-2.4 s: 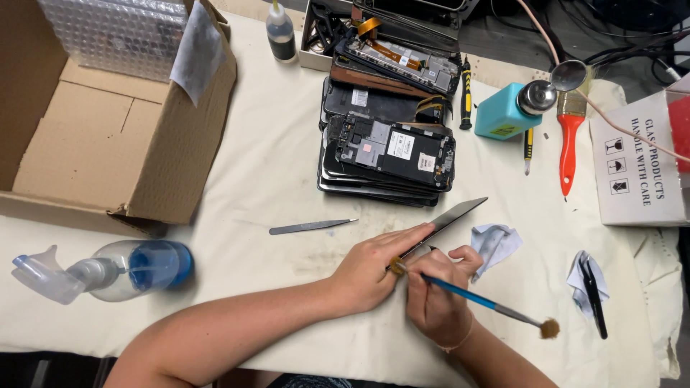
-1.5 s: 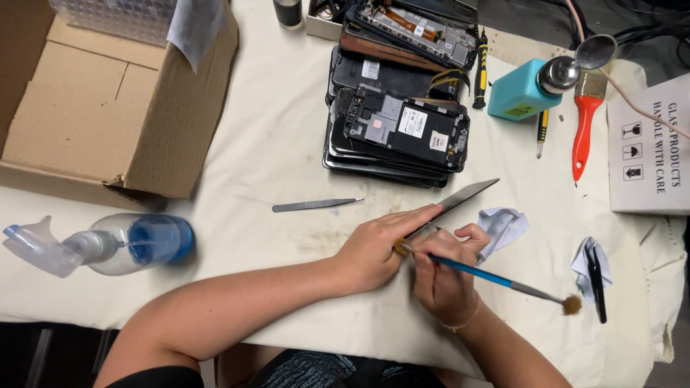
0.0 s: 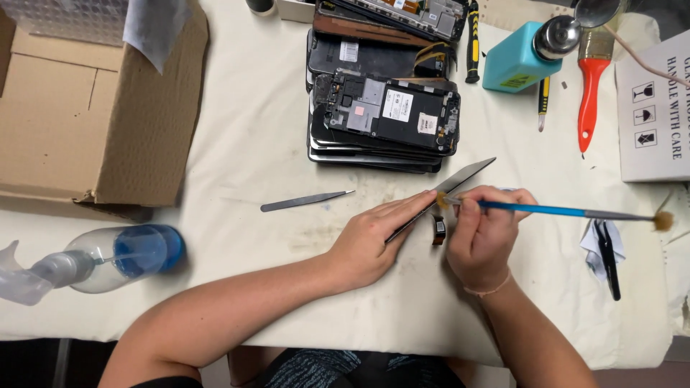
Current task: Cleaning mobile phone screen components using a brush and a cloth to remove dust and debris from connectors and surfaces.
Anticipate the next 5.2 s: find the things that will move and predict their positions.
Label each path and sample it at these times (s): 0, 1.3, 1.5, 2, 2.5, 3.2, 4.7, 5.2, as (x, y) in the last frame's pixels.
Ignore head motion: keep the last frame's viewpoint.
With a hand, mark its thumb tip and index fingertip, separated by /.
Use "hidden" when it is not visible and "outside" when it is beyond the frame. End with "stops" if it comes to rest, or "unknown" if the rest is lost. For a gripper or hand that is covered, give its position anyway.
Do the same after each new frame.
blue double-ended brush: (552, 210) (578, 186) (578, 188) (609, 167) (616, 172) (574, 200) (558, 204) (541, 215)
right hand: (470, 198)/(463, 202) (494, 181)/(487, 180) (497, 181)/(490, 181) (522, 165)/(516, 162) (534, 162)/(528, 157) (503, 172)/(497, 173) (482, 190)/(474, 191) (472, 202)/(464, 201)

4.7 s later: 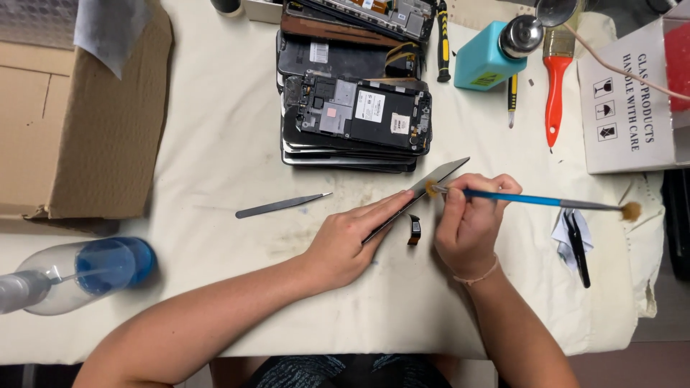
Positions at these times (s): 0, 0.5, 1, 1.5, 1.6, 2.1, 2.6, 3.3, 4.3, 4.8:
blue double-ended brush: (528, 199) (513, 210) (492, 229) (475, 246) (465, 258) (457, 273) (469, 259) (509, 217) (598, 136) (539, 156)
pale blue cleaning cloth: (477, 206) (477, 206) (477, 206) (477, 206) (477, 206) (477, 206) (477, 206) (477, 206) (477, 206) (484, 219)
left hand: (389, 222)/(412, 194) (388, 224)/(412, 195) (387, 221)/(412, 193) (379, 224)/(407, 192) (374, 226)/(407, 193) (373, 224)/(409, 192) (378, 226)/(409, 192) (388, 222)/(412, 194) (385, 225)/(405, 193) (383, 224)/(399, 187)
right hand: (457, 188)/(449, 189) (448, 200)/(440, 199) (428, 211)/(421, 210) (404, 225)/(397, 225) (394, 233)/(387, 237) (386, 241)/(376, 247) (399, 233)/(393, 229) (436, 201)/(434, 208) (534, 157)/(528, 164) (473, 209)/(508, 190)

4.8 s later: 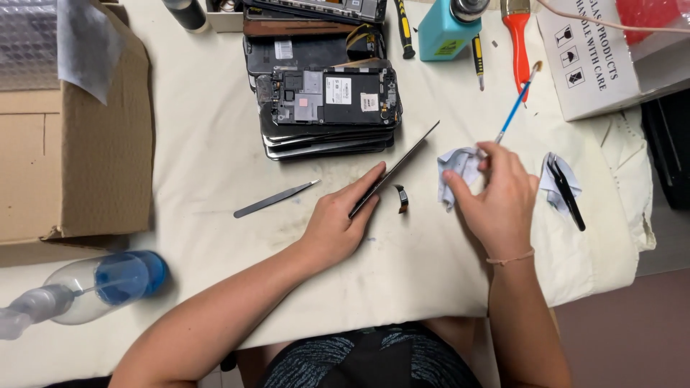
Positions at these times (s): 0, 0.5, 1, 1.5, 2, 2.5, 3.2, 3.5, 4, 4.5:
pale blue cleaning cloth: (457, 170) (451, 130) (423, 139) (422, 142) (391, 167) (387, 171) (369, 193) (370, 193) (433, 127) (460, 112)
left hand: (372, 198)/(381, 160) (372, 200)/(384, 164) (371, 200)/(385, 167) (373, 200)/(385, 165) (371, 202)/(356, 141) (370, 205)/(357, 143) (368, 208)/(357, 142) (369, 210)/(360, 145) (373, 201)/(366, 148) (356, 219)/(385, 175)
right hand: (457, 171)/(486, 147) (457, 127)/(458, 120) (439, 129)/(430, 112) (437, 137)/(428, 127) (392, 179)/(378, 171) (375, 199)/(363, 189) (367, 208)/(354, 207) (369, 205)/(359, 202) (445, 121)/(440, 113) (489, 126)/(509, 146)

